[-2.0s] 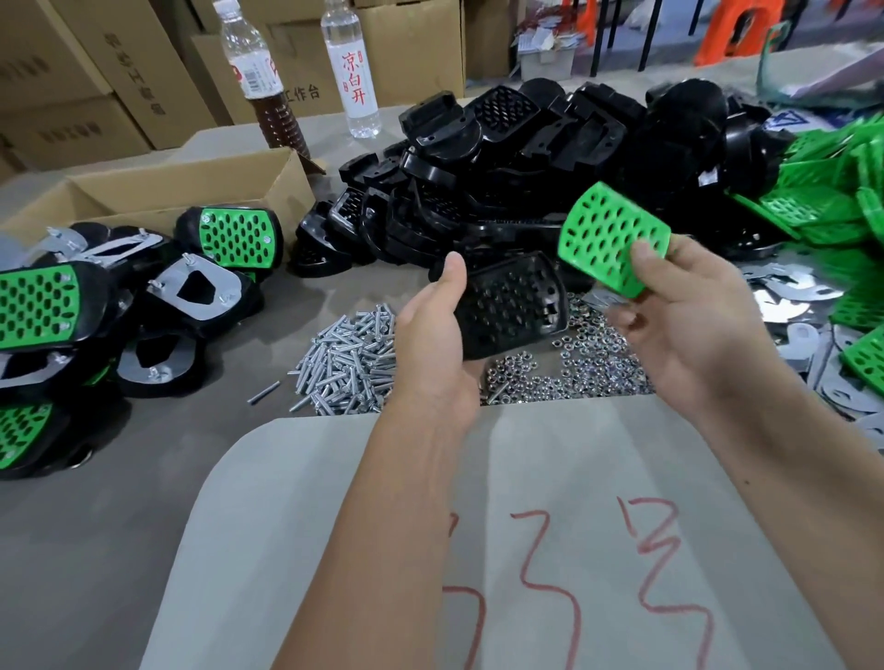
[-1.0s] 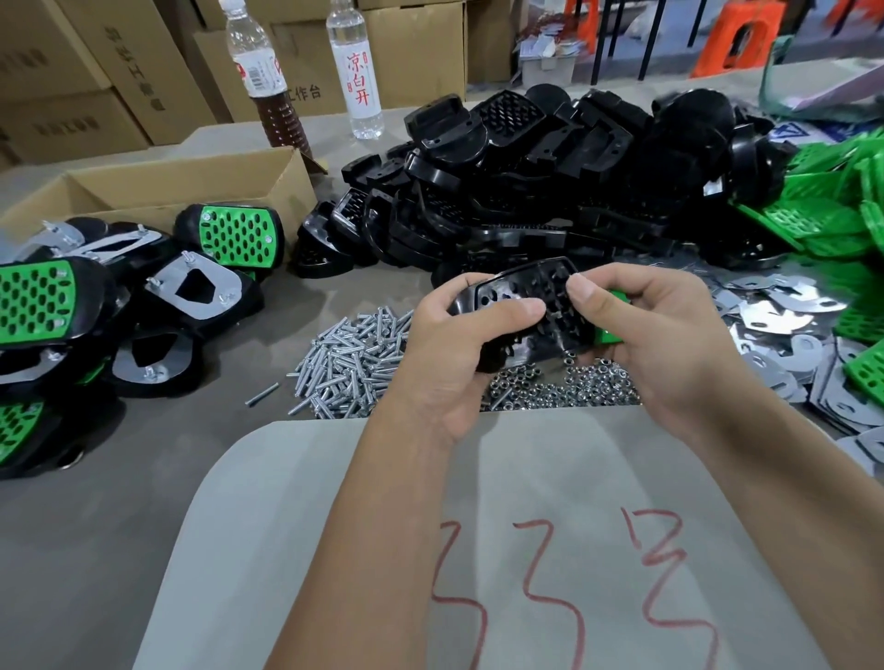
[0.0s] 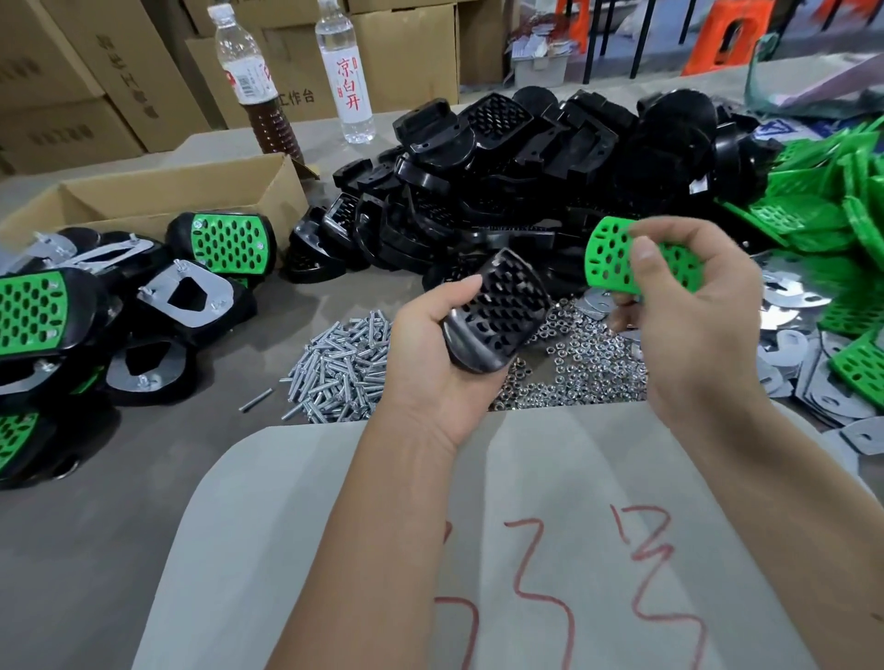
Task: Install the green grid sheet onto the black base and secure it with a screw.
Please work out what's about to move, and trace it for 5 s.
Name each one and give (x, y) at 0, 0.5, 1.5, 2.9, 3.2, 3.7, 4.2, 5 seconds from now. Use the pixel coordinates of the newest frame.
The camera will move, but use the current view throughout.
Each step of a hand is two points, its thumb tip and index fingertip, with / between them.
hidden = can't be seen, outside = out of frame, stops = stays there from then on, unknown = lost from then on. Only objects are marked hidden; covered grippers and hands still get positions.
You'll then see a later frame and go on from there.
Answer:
black perforated plastic base: (497, 311) (485, 334) (485, 338) (496, 339) (495, 338) (494, 344) (498, 349) (498, 361)
green grid sheet: (638, 258) (534, 292) (524, 309) (541, 304) (537, 302) (531, 309) (536, 313) (532, 318)
left hand: (495, 289)/(524, 268) (435, 247)/(545, 276) (421, 261)/(479, 300) (488, 272)/(527, 307) (481, 259)/(514, 299) (466, 263)/(514, 301) (478, 266)/(509, 305) (465, 257)/(504, 304)
right hand: (631, 247)/(635, 235) (535, 282)/(558, 255) (517, 311)/(556, 295) (531, 297)/(576, 292) (531, 298)/(569, 297) (530, 297)/(536, 292) (533, 306)/(546, 307) (526, 310)/(546, 301)

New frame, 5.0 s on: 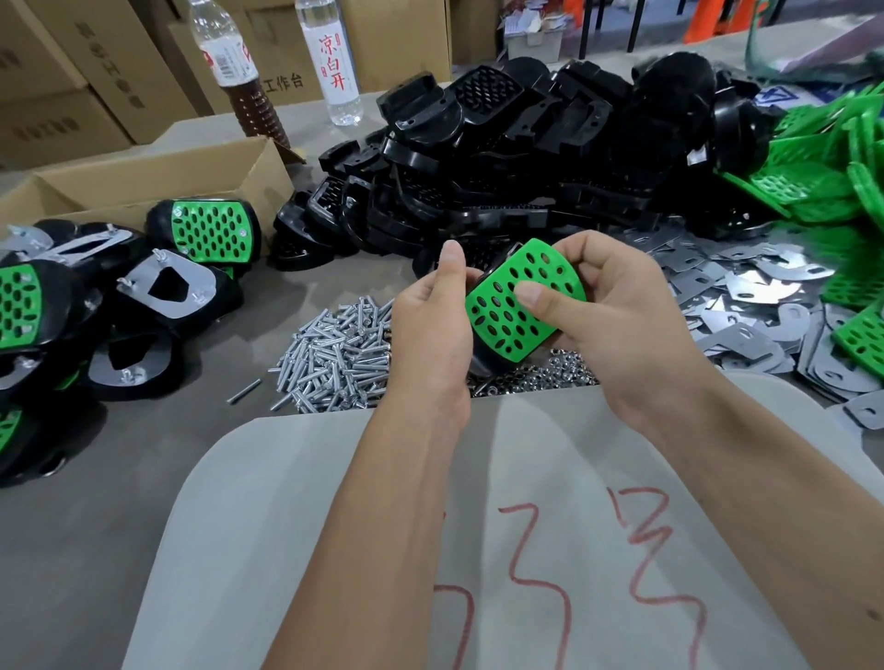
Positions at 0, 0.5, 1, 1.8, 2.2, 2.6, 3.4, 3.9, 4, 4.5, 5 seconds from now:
black perforated plastic base: (489, 345) (480, 355) (498, 342) (499, 323) (495, 326) (492, 323) (485, 331) (492, 338) (494, 334) (488, 324) (496, 335)
green grid sheet: (524, 300) (515, 309) (538, 296) (543, 280) (531, 285) (523, 284) (514, 288) (523, 293) (528, 286) (506, 272) (536, 289)
left hand: (453, 238)/(494, 286) (430, 241)/(480, 297) (527, 324)/(513, 290) (520, 296)/(518, 281) (513, 298)/(513, 284) (507, 297)/(505, 275) (506, 292)/(497, 284) (517, 297)/(509, 293) (516, 282)/(515, 286) (498, 266)/(522, 261) (529, 274)/(516, 268)
right hand: (516, 291)/(537, 281) (511, 298)/(540, 296) (534, 281)/(570, 284) (543, 274)/(564, 264) (552, 275)/(533, 262) (549, 275)/(538, 256) (567, 256)/(526, 274) (550, 271)/(527, 285) (559, 265)/(530, 279) (565, 233)/(529, 244) (568, 263)/(532, 262)

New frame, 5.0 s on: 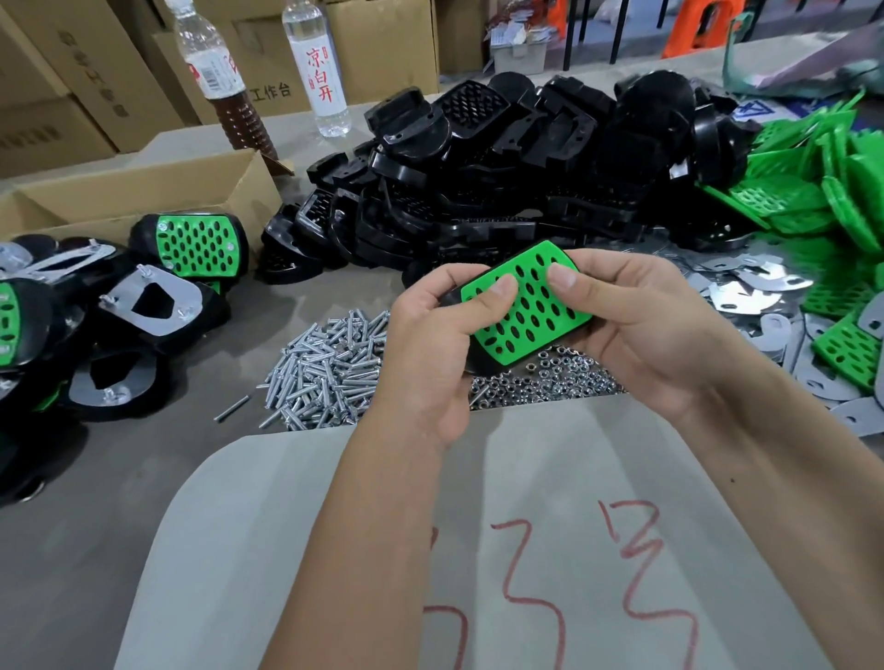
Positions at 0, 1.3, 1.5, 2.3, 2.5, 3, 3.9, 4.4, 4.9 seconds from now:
black perforated plastic base: (486, 348) (475, 359) (488, 351) (481, 365) (477, 369) (480, 374) (495, 360) (489, 366) (492, 357)
green grid sheet: (525, 303) (513, 308) (516, 310) (522, 314) (515, 320) (534, 325) (541, 321) (526, 325) (518, 304)
left hand: (518, 288)/(505, 281) (525, 296)/(502, 299) (533, 321)/(512, 308) (529, 317)/(517, 307) (504, 283)/(514, 310) (520, 302)/(525, 306) (514, 292)/(534, 297) (510, 309)/(515, 304) (493, 284)/(502, 293)
right hand: (556, 276)/(521, 275) (554, 282)/(519, 268) (553, 290)/(529, 267) (560, 285)/(528, 299) (542, 288)/(517, 307) (546, 253)/(535, 313) (551, 260)/(538, 286) (523, 297)/(513, 296) (518, 298)/(544, 261)

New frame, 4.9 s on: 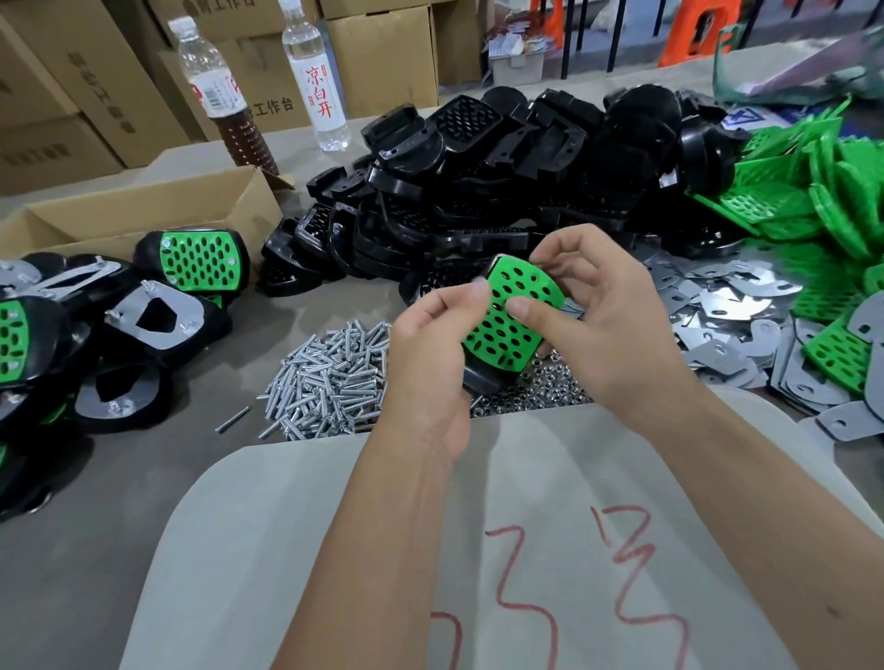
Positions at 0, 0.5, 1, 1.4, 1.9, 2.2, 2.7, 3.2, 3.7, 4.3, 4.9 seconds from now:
black perforated plastic base: (486, 366) (495, 335) (469, 345) (466, 342) (444, 349) (521, 287) (535, 293) (543, 299) (556, 288) (563, 292) (577, 301)
green grid sheet: (511, 314) (511, 318) (472, 324) (470, 323) (447, 321) (476, 277) (477, 292) (484, 303) (503, 301) (508, 297) (525, 305)
left hand: (486, 294)/(496, 303) (491, 302)/(485, 272) (447, 291)/(446, 290) (433, 293)/(446, 283) (454, 300)/(445, 274) (458, 287)/(435, 253) (489, 319)/(456, 302) (486, 316)/(471, 302) (513, 344)/(496, 308) (493, 323)/(482, 300) (501, 335)/(490, 312)
right hand: (510, 308)/(535, 272) (517, 325)/(499, 301) (480, 333)/(471, 311) (481, 329)/(470, 318) (472, 335)/(445, 334) (514, 291)/(506, 268) (517, 298)/(510, 272) (518, 308)/(515, 284) (538, 300)/(526, 284) (518, 319)/(523, 285) (525, 339)/(510, 295)

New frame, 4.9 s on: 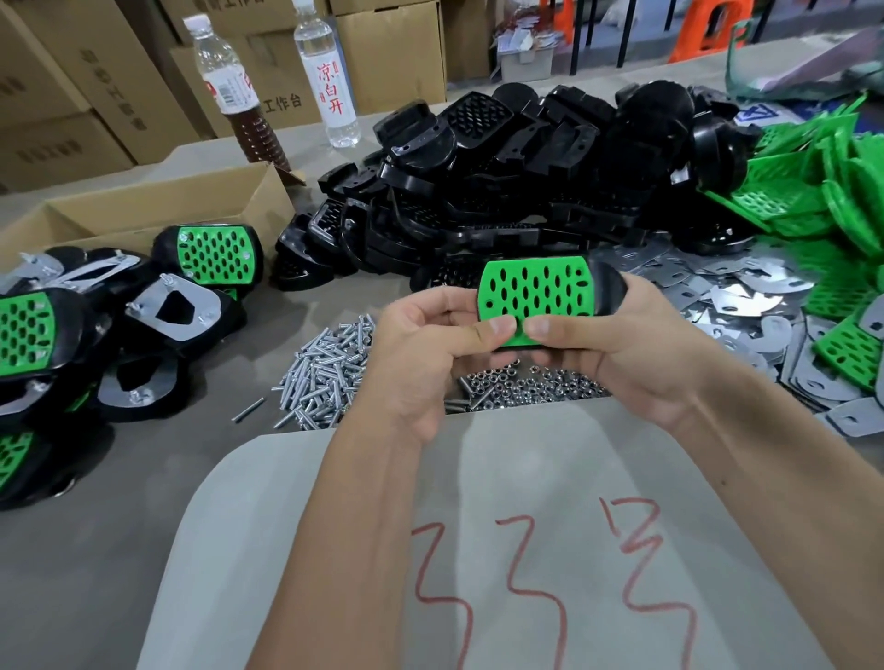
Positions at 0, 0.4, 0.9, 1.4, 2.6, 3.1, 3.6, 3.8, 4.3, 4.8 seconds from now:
black perforated plastic base: (587, 296) (590, 292) (583, 298) (500, 291) (420, 286) stops
green grid sheet: (536, 298) (533, 299) (534, 310) (536, 282) (559, 318) stops
black perforated plastic base: hidden hidden hidden hidden (622, 223) (537, 254) (512, 269) (509, 277) (508, 305) (507, 305)
green grid sheet: hidden hidden hidden hidden (754, 185) (624, 253) (612, 240) (602, 246) (560, 286) (553, 289)
left hand: (512, 328)/(501, 307) (500, 289)/(505, 291) (492, 276)/(517, 302) (469, 273)/(485, 281) (614, 173)/(622, 185) (519, 269)/(507, 236) (448, 248)/(477, 239) (450, 251)/(472, 248) (476, 235)/(517, 253) (479, 233)/(522, 255)
right hand: (536, 333)/(521, 289) (530, 328)/(521, 289) (528, 284)/(534, 276) (495, 328)/(524, 251) (765, 182)/(772, 197) (634, 254)/(621, 231) (610, 248)/(604, 210) (600, 249)/(602, 218) (547, 281)/(537, 244) (539, 286)/(561, 251)

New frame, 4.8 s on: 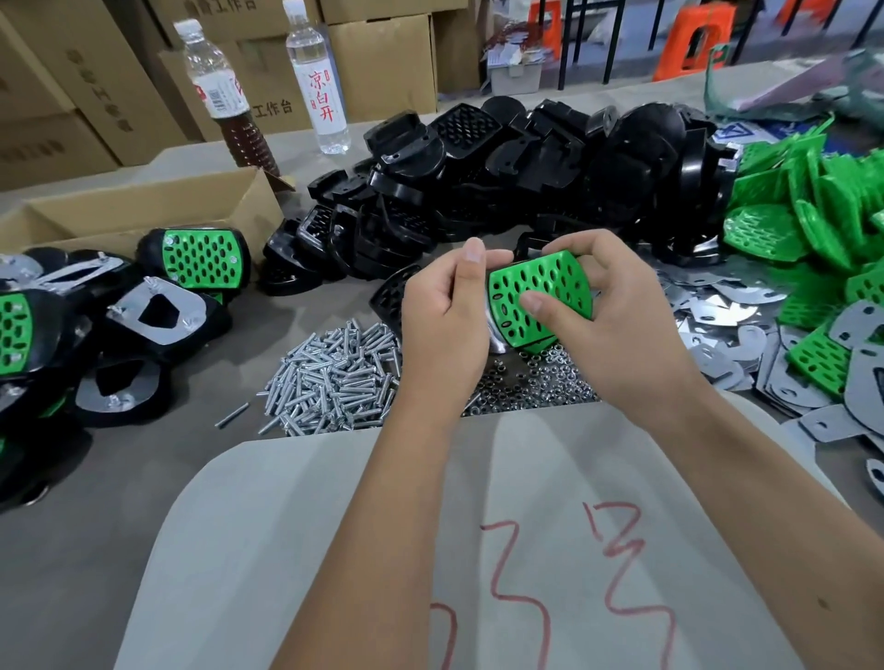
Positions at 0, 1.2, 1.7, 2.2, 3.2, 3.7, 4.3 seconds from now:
black perforated plastic base: (495, 312) (487, 302) (476, 304) (483, 306) (483, 303) (485, 315) (482, 313)
left hand: (467, 242)/(509, 264) (530, 325)/(512, 277) (505, 285)/(512, 284) (517, 292)/(516, 285) (515, 290)/(517, 284) (473, 272)/(505, 300) (470, 270)/(518, 289)
right hand: (526, 294)/(547, 260) (547, 295)/(580, 287) (536, 289)/(564, 277) (553, 297)/(541, 279) (544, 287)/(564, 273) (529, 302)/(578, 298) (537, 297)/(563, 302)

